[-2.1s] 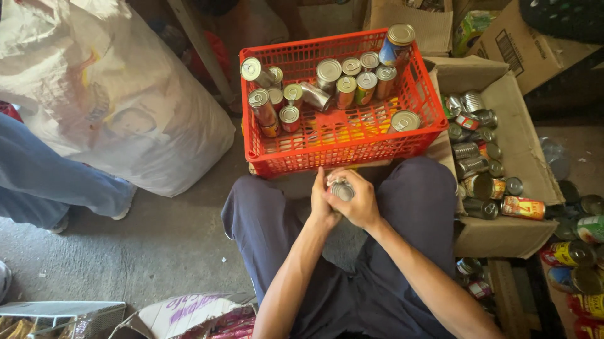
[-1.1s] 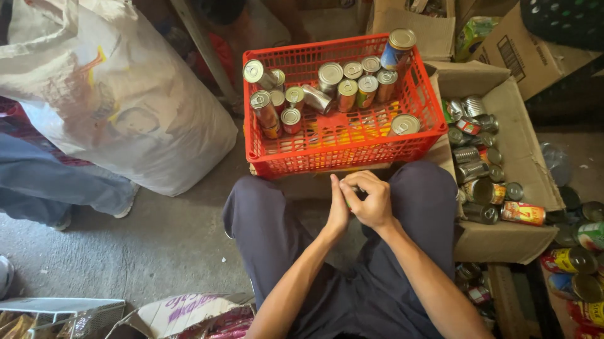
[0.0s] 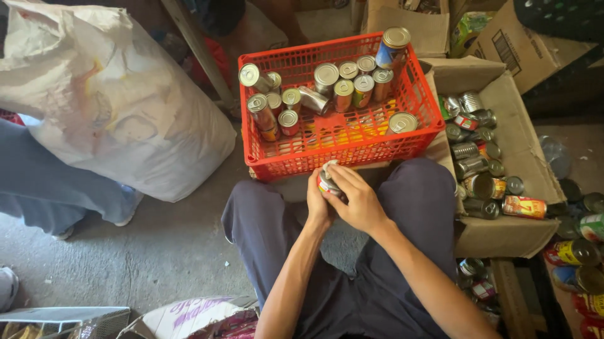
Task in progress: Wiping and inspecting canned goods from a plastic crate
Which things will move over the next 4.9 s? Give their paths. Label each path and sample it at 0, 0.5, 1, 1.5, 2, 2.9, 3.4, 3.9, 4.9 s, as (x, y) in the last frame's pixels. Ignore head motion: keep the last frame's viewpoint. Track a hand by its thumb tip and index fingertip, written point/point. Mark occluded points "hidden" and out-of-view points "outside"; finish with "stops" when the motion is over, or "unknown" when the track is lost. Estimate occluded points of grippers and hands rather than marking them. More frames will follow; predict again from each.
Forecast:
small can with red and white label: (328, 184) (321, 180) (324, 184) (325, 185) (375, 169) (460, 105) stops
white wiping cloth: (329, 168) (330, 171) (331, 168) (328, 171) (382, 160) (442, 147) (393, 81) (362, 85) (341, 161)
can with green and yellow label: (362, 91) (362, 91) (362, 91) (362, 91) (362, 91) (362, 91) (362, 91) (358, 92) (337, 199)
left hand: (313, 166)/(329, 169) (306, 163)/(320, 165) (311, 163)/(329, 171) (314, 166)/(327, 171) (345, 176)/(351, 167) (316, 171)/(341, 182) (335, 176)/(356, 188) (336, 176)/(358, 188) (324, 171)/(344, 184)
right hand: (322, 193)/(325, 170) (325, 191)/(327, 175) (336, 183)/(328, 171) (330, 201)/(325, 177) (369, 180)/(377, 167) (441, 137)/(437, 140) (380, 81)/(388, 81) (366, 94)/(365, 89) (341, 169)/(340, 154)

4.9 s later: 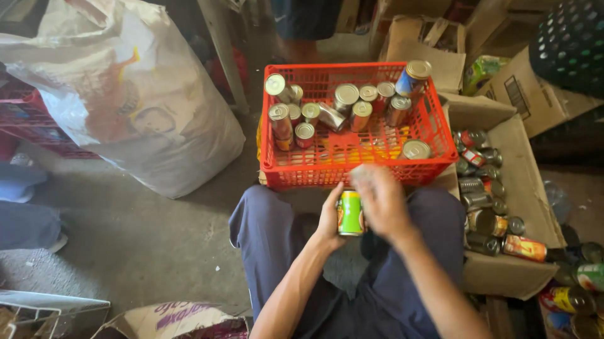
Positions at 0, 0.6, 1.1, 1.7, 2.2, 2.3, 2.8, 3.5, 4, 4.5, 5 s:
white wiping cloth: (361, 176) (344, 212) (340, 215) (352, 206) (357, 207) (358, 203) (360, 208) (366, 203) (361, 205) stops
can with green and yellow label: (350, 213) (349, 197) (345, 201) (349, 201) (350, 201) (348, 201) (348, 200) (354, 201) (351, 202) (353, 202) (348, 202)
left hand: (340, 184)/(358, 199) (337, 181)/(351, 198) (334, 181)/(346, 201) (339, 187)/(354, 198) (347, 185)/(355, 200) (350, 185)/(355, 198) (352, 186)/(350, 195) (352, 188)/(357, 198) (344, 182)/(350, 192) (343, 185)/(352, 200) (339, 186)/(350, 202)
right hand: (361, 183)/(361, 170) (332, 238)/(344, 203) (320, 250)/(336, 216) (333, 237)/(347, 208) (338, 237)/(351, 209) (341, 224)/(354, 196) (333, 234)/(353, 208) (351, 215)/(356, 196) (340, 223)/(357, 198) (339, 229)/(352, 202) (338, 235)/(351, 208)

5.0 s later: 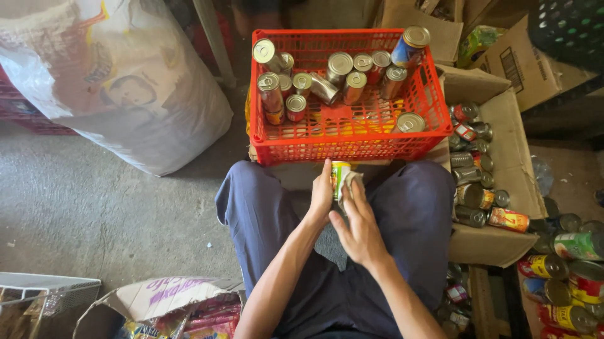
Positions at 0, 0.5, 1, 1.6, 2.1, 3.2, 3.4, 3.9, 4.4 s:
can with green and yellow label: (340, 179) (334, 177) (336, 179) (337, 172) (348, 171) (343, 173) (348, 179) (350, 183) (352, 188)
left hand: (331, 163)/(342, 179) (329, 156)/(338, 165) (333, 157)/(336, 170) (322, 156)/(340, 166) (327, 154)/(350, 176) (324, 156)/(345, 166) (339, 163)/(349, 168) (345, 154)/(365, 164) (342, 160)/(354, 176)
right hand: (329, 214)/(342, 186) (317, 220)/(333, 188) (319, 207)/(335, 167) (323, 210)/(334, 173) (335, 199)/(339, 168) (335, 206)/(339, 174) (354, 193)/(350, 167) (349, 221)/(351, 181) (357, 223)/(349, 175)

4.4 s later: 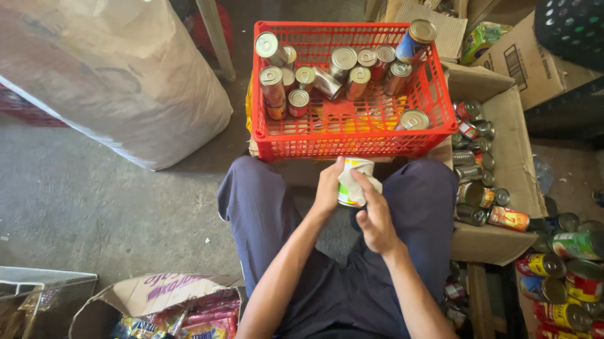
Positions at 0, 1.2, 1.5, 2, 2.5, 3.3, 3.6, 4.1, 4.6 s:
white wiping cloth: (359, 181) (350, 190) (369, 166) (366, 167) (363, 177) (383, 162) (380, 164) (371, 172) (375, 178)
left hand: (342, 156)/(354, 172) (323, 153)/(356, 149) (328, 156)/(354, 155) (331, 155)/(359, 154) (341, 160)/(364, 172) (372, 198)/(361, 169) (372, 198)/(360, 168) (370, 204)/(364, 175) (365, 199)/(363, 172)
right hand: (358, 219)/(350, 171) (330, 222)/(330, 187) (354, 189)/(351, 159) (354, 194)/(348, 164) (353, 194)/(343, 181) (376, 184)/(373, 158) (382, 184)/(385, 145) (371, 183)/(373, 168) (375, 188)/(373, 179)

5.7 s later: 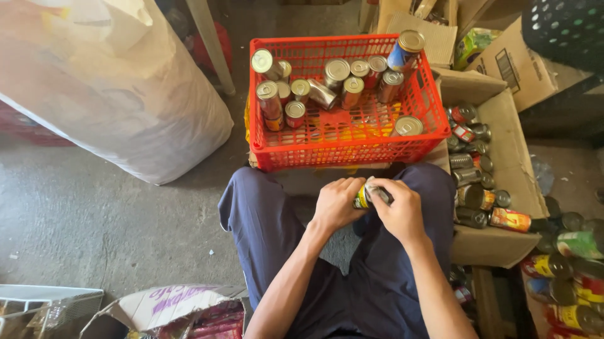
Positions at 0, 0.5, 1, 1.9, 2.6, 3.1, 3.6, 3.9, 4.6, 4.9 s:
white wiping cloth: (375, 188) (369, 191) (371, 192) (354, 195) (359, 188) (416, 188) (454, 188) (437, 156) (439, 98) (379, 91)
can with green and yellow label: (363, 197) (359, 194) (359, 196) (339, 183) (337, 181) (389, 213) (469, 161) (440, 121) hidden hidden
left hand: (364, 209)/(364, 182) (363, 208)/(362, 180) (363, 207)/(361, 181) (328, 162)/(340, 175) (330, 166)/(340, 180) (391, 222)/(386, 200) (379, 200)/(368, 192) (377, 210)/(365, 198) (385, 210)/(372, 202) (387, 210)/(377, 202)
right hand: (372, 194)/(369, 185) (377, 203)/(368, 192) (372, 200)/(366, 190) (348, 202)/(347, 195) (357, 196)/(356, 189) (375, 225)/(388, 203) (489, 171)/(482, 169) (446, 134)/(433, 141) (426, 92)/(428, 95) (365, 99)/(377, 84)

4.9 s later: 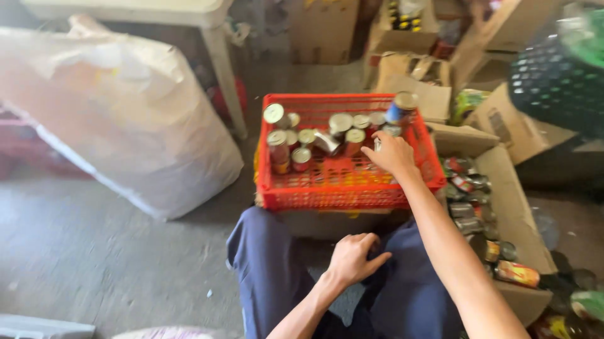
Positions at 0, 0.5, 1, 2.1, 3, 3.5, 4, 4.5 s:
white wiping cloth: (377, 143) (366, 180) (351, 228) hidden (334, 217) (337, 214) (338, 213) (341, 206)
unlabeled ribbed metal can: (354, 142) (354, 142) (349, 214) (312, 215) (321, 209) (326, 219) (329, 222) (333, 227)
left hand: (386, 256)/(376, 247) (378, 249)/(366, 242) (335, 215)/(347, 219) (310, 220)/(318, 214) (328, 219)/(329, 208) (323, 212)/(330, 212) (320, 212)/(335, 212) (327, 212)/(339, 213)
right hand: (365, 150)/(376, 137) (345, 142)/(365, 144) (343, 221)/(344, 201) (305, 265)/(306, 219) (342, 219)/(339, 209) (340, 223)/(338, 211) (337, 226)/(338, 213) (340, 216)/(345, 203)

